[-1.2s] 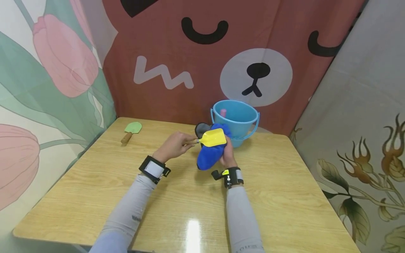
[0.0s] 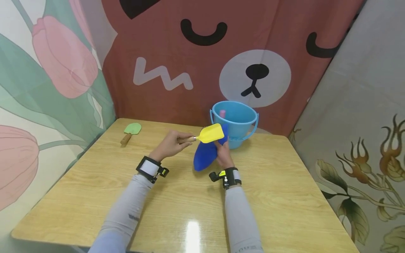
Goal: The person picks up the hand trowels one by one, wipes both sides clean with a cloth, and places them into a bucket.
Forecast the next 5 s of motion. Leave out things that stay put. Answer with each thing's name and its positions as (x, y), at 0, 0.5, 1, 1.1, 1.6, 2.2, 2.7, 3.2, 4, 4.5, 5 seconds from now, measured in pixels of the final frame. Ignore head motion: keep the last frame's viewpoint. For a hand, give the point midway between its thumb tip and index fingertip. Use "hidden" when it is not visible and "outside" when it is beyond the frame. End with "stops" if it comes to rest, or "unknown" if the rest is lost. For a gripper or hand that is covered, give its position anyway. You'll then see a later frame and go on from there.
right hand: (220, 133) (211, 136) (214, 138) (215, 138) (219, 136) (225, 133) (227, 134) (217, 136) (221, 135) (221, 138) (225, 136)

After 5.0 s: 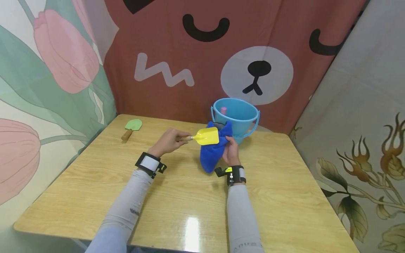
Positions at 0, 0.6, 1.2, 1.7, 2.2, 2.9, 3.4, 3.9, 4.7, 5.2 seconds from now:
blue cloth: (213, 149) (214, 147) (209, 149) (205, 151) (207, 151) (209, 150) (212, 149) (212, 148) (204, 152) (209, 150)
right hand: (226, 133) (227, 132) (221, 134) (216, 134) (218, 135) (220, 134) (223, 132) (223, 133) (216, 134) (221, 134)

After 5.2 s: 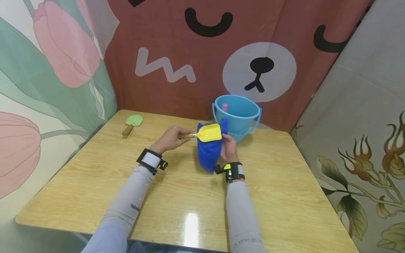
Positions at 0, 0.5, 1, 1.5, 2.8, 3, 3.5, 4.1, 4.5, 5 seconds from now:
yellow hand trowel with wooden handle: (202, 134) (191, 132) (193, 124) (204, 106) (220, 103) (221, 103) (219, 100) (220, 108) stops
blue cloth: (210, 148) (219, 142) (230, 148) (223, 155) stops
left hand: (193, 137) (184, 134) (187, 128) (199, 112) (219, 101) (219, 100) (224, 101) (220, 105) (184, 115) (144, 125)
right hand: (222, 131) (232, 126) (237, 141) (224, 158) stops

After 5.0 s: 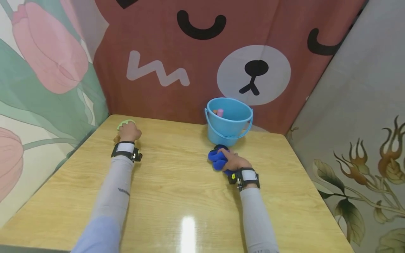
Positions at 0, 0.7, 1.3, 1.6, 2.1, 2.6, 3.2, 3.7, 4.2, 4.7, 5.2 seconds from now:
blue cloth: (218, 158) (218, 158) (219, 158) (220, 156) (219, 140) (210, 135) (201, 141) (198, 147) (201, 150) (205, 151) (210, 150)
green hand trowel with wooden handle: (125, 124) (126, 130) (136, 134) (146, 134) (166, 135) (185, 147) (190, 147) (186, 145) (187, 148) (183, 144) (180, 137)
left hand: (136, 130) (124, 138) (131, 140) (140, 139) (162, 136) (182, 146) (188, 146) (188, 147) (186, 147) (183, 144) (178, 138)
right hand: (221, 163) (222, 163) (222, 161) (222, 159) (219, 139) (211, 133) (201, 137) (196, 144) (200, 147) (204, 149) (210, 148)

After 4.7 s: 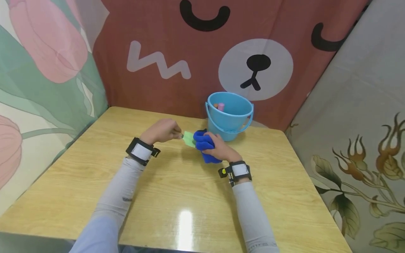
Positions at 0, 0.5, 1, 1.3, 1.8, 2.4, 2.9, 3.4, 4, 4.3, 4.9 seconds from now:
blue cloth: (206, 145) (211, 144) (214, 137) (207, 136) (200, 140) (200, 144) (202, 144) (205, 144) (209, 144) (212, 142) (209, 134)
left hand: (183, 138) (178, 132) (182, 136) (184, 137) (189, 140) (189, 142) (187, 140) (184, 137) (181, 135) (179, 134) (186, 138)
right hand: (205, 143) (210, 142) (213, 134) (206, 133) (199, 136) (198, 141) (200, 142) (203, 141) (206, 141) (209, 138) (208, 129)

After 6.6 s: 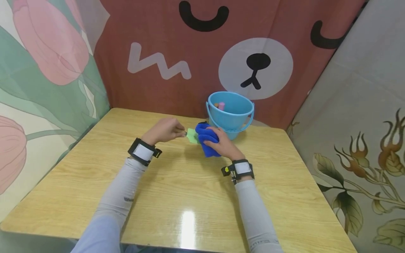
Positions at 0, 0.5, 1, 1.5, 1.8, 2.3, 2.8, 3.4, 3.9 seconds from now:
blue cloth: (208, 139) (214, 139) (217, 136) (208, 135) (202, 138) (203, 141) (208, 141) (214, 141) (214, 137)
right hand: (206, 135) (213, 135) (216, 132) (208, 130) (200, 134) (202, 138) (206, 139) (211, 138) (213, 133)

